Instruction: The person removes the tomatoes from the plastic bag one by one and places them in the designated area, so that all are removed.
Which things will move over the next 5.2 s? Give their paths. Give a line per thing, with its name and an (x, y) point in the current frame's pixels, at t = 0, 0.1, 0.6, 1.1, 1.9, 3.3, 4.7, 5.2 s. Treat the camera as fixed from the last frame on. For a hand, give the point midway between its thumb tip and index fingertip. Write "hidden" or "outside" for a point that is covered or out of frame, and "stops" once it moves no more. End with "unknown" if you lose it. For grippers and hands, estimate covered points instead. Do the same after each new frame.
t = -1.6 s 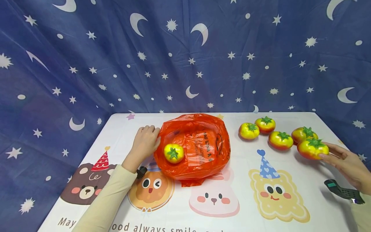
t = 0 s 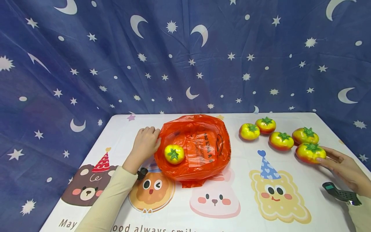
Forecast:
right hand: (319, 153) (320, 153) (319, 152) (319, 152) (323, 148) (315, 133) (248, 127) (219, 126)

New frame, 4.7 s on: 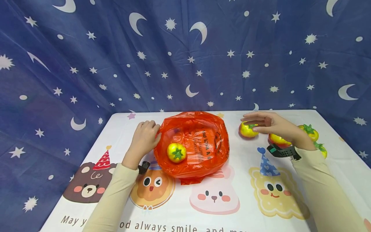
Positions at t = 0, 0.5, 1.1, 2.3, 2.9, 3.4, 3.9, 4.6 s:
right hand: (247, 124) (219, 123) (193, 129) (173, 141) (171, 144) (175, 144) (177, 144) (180, 144)

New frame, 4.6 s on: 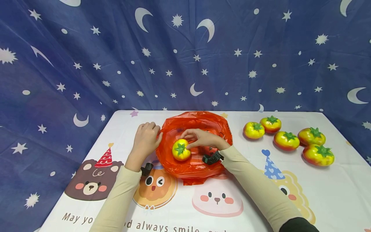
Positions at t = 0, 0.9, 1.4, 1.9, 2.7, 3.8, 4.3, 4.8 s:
yellow-red tomato: (181, 150) (184, 145) (184, 143) (185, 141) (183, 142) (184, 139) (188, 135) (192, 132)
right hand: (183, 144) (185, 140) (186, 137) (186, 136) (185, 138) (186, 135) (190, 132) (194, 129)

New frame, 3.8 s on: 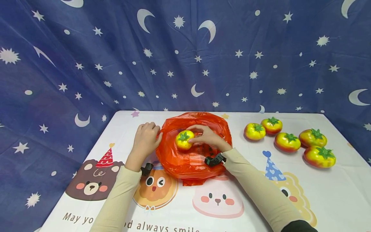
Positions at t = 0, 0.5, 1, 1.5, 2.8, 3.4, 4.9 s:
yellow-red tomato: (185, 140) (189, 136) (193, 133) (197, 131) (220, 128) (235, 127) (256, 137)
right hand: (186, 136) (191, 133) (195, 129) (199, 128) (223, 124) (239, 123) (260, 133)

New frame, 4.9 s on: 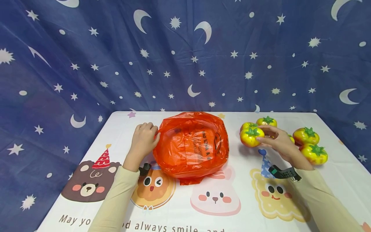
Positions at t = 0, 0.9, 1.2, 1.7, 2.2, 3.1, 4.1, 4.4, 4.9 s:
yellow-red tomato: (252, 136) (251, 143) (251, 144) (251, 145) (250, 146) (256, 146) (260, 147) (261, 147) (263, 148)
right hand: (256, 132) (256, 137) (256, 139) (255, 141) (255, 142) (259, 141) (265, 143) (266, 143) (268, 145)

